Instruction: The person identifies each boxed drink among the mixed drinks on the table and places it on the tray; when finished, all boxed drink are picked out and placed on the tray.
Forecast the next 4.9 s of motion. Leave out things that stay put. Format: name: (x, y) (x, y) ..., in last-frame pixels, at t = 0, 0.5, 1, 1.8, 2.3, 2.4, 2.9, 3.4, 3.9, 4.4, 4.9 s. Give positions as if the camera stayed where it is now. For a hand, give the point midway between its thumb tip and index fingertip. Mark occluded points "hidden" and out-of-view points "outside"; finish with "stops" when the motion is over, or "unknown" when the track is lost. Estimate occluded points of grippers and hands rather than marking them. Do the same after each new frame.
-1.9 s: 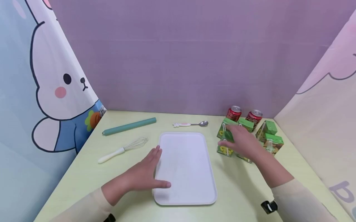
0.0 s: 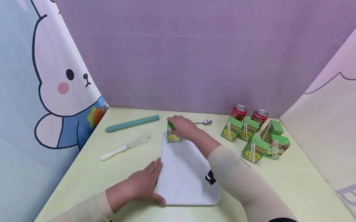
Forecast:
green pineapple juice box: (231, 129) (231, 129) (231, 129) (229, 131) (221, 128) (217, 127) (199, 134) (196, 135) (198, 132) stops
right hand: (168, 127) (166, 126) (192, 110) (226, 122) (218, 123) (215, 122) (195, 129) (191, 128) (200, 124) (233, 128) (246, 139)

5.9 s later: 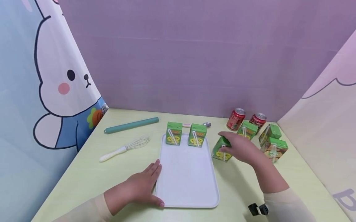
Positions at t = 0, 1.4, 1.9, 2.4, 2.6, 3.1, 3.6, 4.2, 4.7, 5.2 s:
green pineapple juice box: (222, 150) (174, 147) stops
green pineapple juice box: (248, 131) (248, 131) (248, 131) (248, 131) (248, 131) (245, 128) (242, 129) (231, 128) (213, 137) (201, 146)
right hand: (218, 142) (165, 141) (184, 128) (226, 116) (235, 117) (243, 124) (242, 126) (229, 125) (210, 136) (198, 144)

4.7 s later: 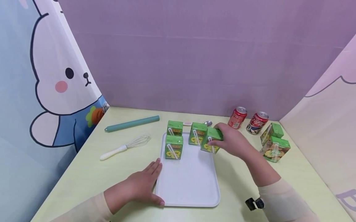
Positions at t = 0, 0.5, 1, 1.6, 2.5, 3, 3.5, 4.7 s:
green pineapple juice box: (211, 141) (199, 149) stops
green and brown drink carton: (275, 150) (275, 150) (275, 150) (275, 150) (275, 150) (275, 150) (264, 154) (218, 162)
right hand: (210, 138) (198, 146) (195, 145) (203, 139) (281, 136) (277, 144) (266, 148) (216, 159)

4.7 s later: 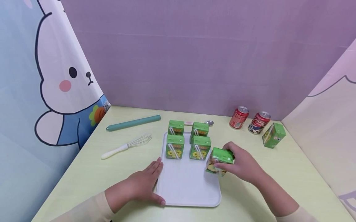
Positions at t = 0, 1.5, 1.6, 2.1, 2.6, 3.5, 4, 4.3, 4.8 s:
green and brown drink carton: (219, 162) (175, 169) stops
green pineapple juice box: (274, 135) (274, 135) (274, 135) (274, 135) (274, 135) (274, 135) (275, 139) (275, 140) (272, 143)
right hand: (217, 159) (173, 165) (176, 163) (214, 133) (258, 117) (280, 127) (279, 131) (276, 130) (261, 128)

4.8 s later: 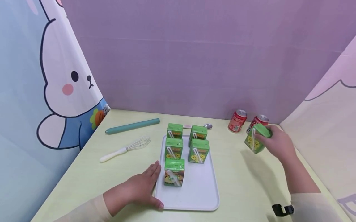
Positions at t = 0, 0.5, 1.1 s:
green pineapple juice box: (257, 139) (233, 151) (206, 170)
right hand: (259, 131) (233, 147) (205, 169)

